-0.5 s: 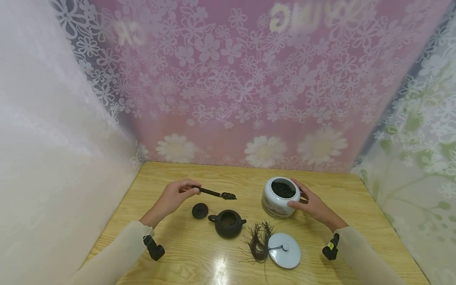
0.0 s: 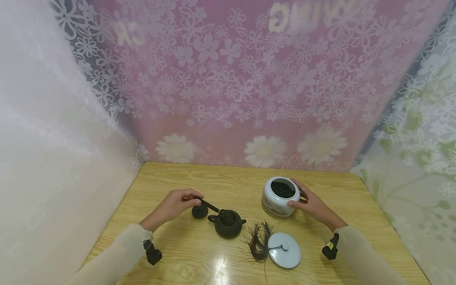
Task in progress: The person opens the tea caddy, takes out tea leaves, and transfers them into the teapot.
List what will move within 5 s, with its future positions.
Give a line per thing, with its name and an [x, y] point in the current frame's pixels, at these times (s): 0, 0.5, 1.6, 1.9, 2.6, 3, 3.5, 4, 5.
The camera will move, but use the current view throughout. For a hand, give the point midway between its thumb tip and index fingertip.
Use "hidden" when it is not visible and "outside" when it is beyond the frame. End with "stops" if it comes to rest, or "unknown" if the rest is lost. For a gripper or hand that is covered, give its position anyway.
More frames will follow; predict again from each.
dark wooden tea scoop: [213, 207] [213, 207] [213, 207] [211, 211] [188, 178] [181, 179] [177, 185] [174, 189] [176, 193]
left hand: [207, 199] [210, 199] [206, 199] [201, 202] [180, 178] [174, 180] [173, 186] [170, 190] [173, 196]

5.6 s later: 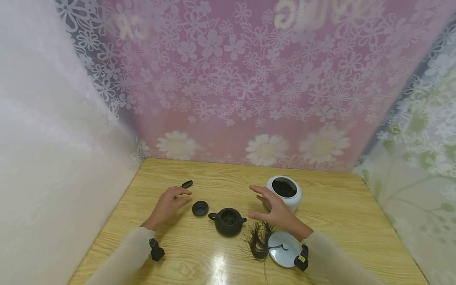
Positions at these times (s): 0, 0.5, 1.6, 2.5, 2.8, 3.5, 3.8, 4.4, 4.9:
small dark clay teapot: [228, 222] [228, 222] [228, 222] [228, 222] [228, 222] [229, 223] [227, 223] [215, 224] [212, 224]
small dark round teapot lid: [200, 208] [200, 208] [201, 208] [224, 213] [228, 217] [229, 217] [229, 217] [215, 219] [212, 219]
left hand: [197, 195] [206, 206] [208, 206] [229, 212] [233, 214] [235, 215] [234, 216] [221, 217] [218, 216]
right hand: [254, 199] [242, 211] [240, 218] [239, 217] [240, 217] [239, 217] [238, 217] [226, 218] [226, 215]

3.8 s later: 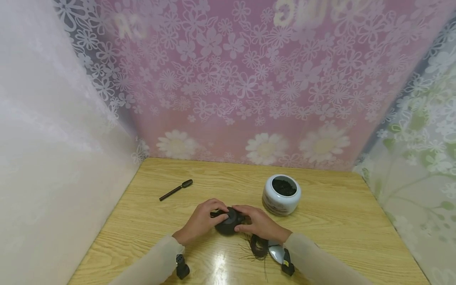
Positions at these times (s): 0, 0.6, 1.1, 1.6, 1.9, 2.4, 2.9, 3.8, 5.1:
small dark clay teapot: [227, 222] [214, 223] [212, 223] stops
small dark round teapot lid: [229, 216] [215, 218] [212, 218] stops
white ceramic tea caddy: [281, 196] [281, 196] [281, 196] [281, 196] [281, 196] [281, 196] [281, 196] [281, 196] [275, 209]
white caddy lid with brown tassel: [276, 253] [276, 253] [276, 253] [276, 253] [276, 253] [276, 253] [276, 253] [285, 251] [260, 194]
left hand: [233, 215] [221, 216] [218, 215] [236, 206] [255, 207] [277, 221] [289, 234] [292, 244] [268, 187]
right hand: [238, 216] [225, 217] [226, 213] [252, 183] [272, 170] [290, 169] [291, 175] [289, 186] [282, 198]

